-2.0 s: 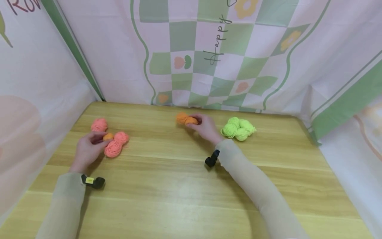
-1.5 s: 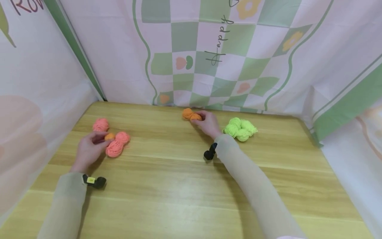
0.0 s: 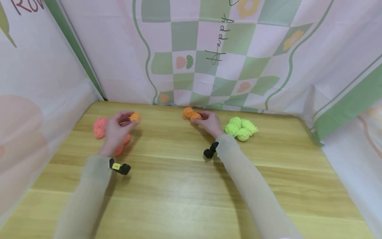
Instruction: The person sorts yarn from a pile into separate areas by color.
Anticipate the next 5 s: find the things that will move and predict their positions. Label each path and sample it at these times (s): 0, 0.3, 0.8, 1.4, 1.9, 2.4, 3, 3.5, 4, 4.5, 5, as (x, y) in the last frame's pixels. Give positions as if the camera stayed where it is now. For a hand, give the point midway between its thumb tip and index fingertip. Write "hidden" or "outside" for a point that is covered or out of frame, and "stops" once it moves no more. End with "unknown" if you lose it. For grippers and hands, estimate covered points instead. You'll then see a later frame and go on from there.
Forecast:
small orange yarn ball: (135, 118) (151, 118) (174, 120) (185, 123) stops
left hand: (144, 117) (160, 117) (184, 119) (195, 122) (197, 122) (193, 119) (172, 109) (148, 104) (121, 102) (101, 108) (104, 120)
right hand: (202, 116) (202, 116) (202, 116) (203, 116) (204, 118) (203, 117) (203, 116) (202, 116) (197, 109) (178, 114) (157, 129)

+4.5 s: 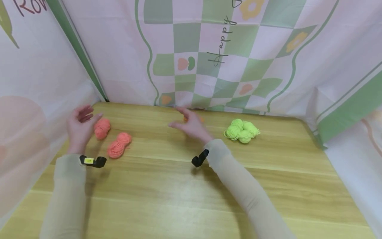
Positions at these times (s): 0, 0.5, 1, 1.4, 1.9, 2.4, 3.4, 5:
larger coral pink yarn skein: (119, 145) (119, 145) (119, 145) (119, 146) (116, 150) (115, 154) (128, 141) (148, 106)
smaller coral pink yarn skein: (103, 129) (103, 129) (103, 129) (106, 130) (113, 131) stops
left hand: (103, 109) (106, 121) (107, 126) (111, 128) (118, 130) stops
right hand: (180, 115) (158, 130) (141, 139) (133, 145) (133, 144) (129, 150) (143, 139) (163, 108)

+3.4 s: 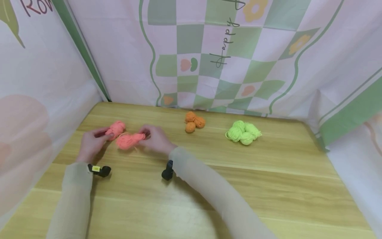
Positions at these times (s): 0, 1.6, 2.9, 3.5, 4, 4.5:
larger coral pink yarn skein: (130, 141) (151, 106) hidden hidden (155, 113) (155, 113)
smaller coral pink yarn skein: (115, 131) (116, 131) (119, 131) (143, 131) (151, 125) (153, 123)
left hand: (120, 130) (120, 131) (122, 129) (146, 128) (155, 123) (154, 121)
right hand: (145, 139) (165, 109) unknown

